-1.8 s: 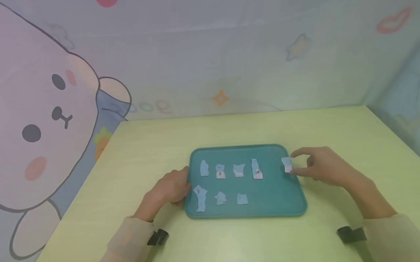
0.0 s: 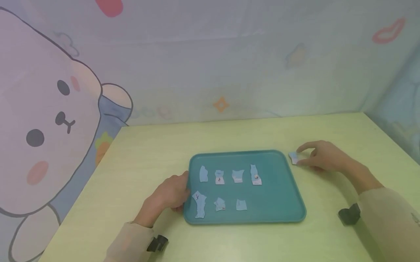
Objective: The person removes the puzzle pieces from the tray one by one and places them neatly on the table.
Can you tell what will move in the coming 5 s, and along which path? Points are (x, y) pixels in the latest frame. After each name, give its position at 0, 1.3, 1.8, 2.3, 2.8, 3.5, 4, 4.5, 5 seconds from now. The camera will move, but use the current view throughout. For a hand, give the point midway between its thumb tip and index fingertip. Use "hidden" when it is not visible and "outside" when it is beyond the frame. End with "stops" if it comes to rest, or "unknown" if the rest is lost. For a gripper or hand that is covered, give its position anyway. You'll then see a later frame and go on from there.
square light blue puzzle piece: (241, 205) (241, 205) (241, 205) (241, 205) (241, 205) (241, 205) (239, 206) (241, 202) (247, 195)
right hand: (290, 157) (276, 160) (256, 183) (245, 199) (242, 203) (240, 202) (240, 202) (242, 198) (248, 191)

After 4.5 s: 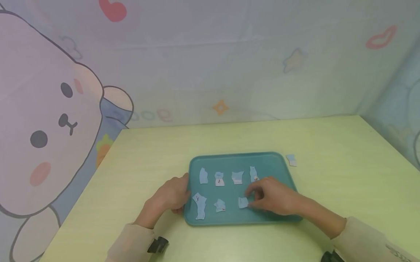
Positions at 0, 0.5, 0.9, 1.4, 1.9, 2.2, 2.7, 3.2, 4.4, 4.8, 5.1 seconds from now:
square light blue puzzle piece: (243, 202) (248, 195) (260, 183) (266, 178) (271, 173) (277, 170) (285, 163) (290, 160) (298, 155) (302, 156) (304, 157)
right hand: (244, 198) (249, 191) (260, 180) (266, 176) (271, 172) (276, 169) (283, 162) (288, 158) (296, 153) (298, 155) (300, 156)

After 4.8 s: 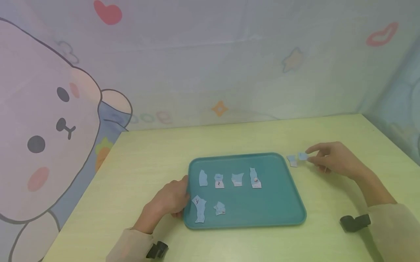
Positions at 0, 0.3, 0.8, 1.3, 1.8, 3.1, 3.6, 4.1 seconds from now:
square light blue puzzle piece: (303, 156) (305, 158) (306, 159) (307, 159) (305, 165) stops
right hand: (300, 155) (301, 156) (303, 157) (304, 157) (303, 154) (266, 159) (248, 168) (233, 179)

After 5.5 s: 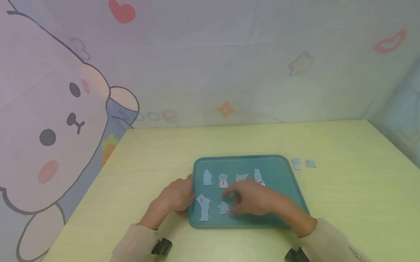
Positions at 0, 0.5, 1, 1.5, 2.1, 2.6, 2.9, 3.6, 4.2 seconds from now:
jagged light blue puzzle piece: (224, 208) (224, 208) (224, 208) (224, 208) (227, 205) (232, 202) (236, 199) (244, 195) (253, 191)
right hand: (225, 202) (224, 202) (223, 203) (224, 202) (227, 200) (231, 197) (236, 195) (244, 191) (252, 187)

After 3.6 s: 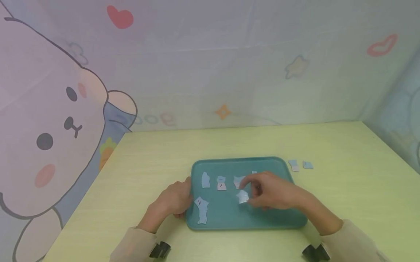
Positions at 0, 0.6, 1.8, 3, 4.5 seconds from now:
jagged light blue puzzle piece: (242, 196) (251, 192) (273, 176) (290, 166) (316, 160)
right hand: (241, 193) (249, 188) (270, 174) (285, 166) (309, 158)

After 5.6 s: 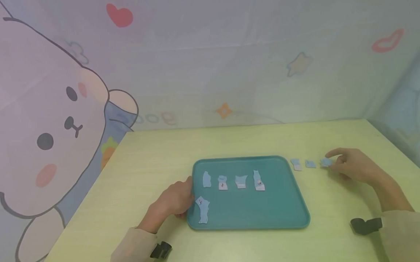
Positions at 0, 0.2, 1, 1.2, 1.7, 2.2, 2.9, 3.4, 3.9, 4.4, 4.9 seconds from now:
right hand: (319, 159) (319, 159) (318, 161) (318, 161) (317, 161) (315, 161) (310, 148) (298, 144) (267, 152) (231, 168) (215, 178)

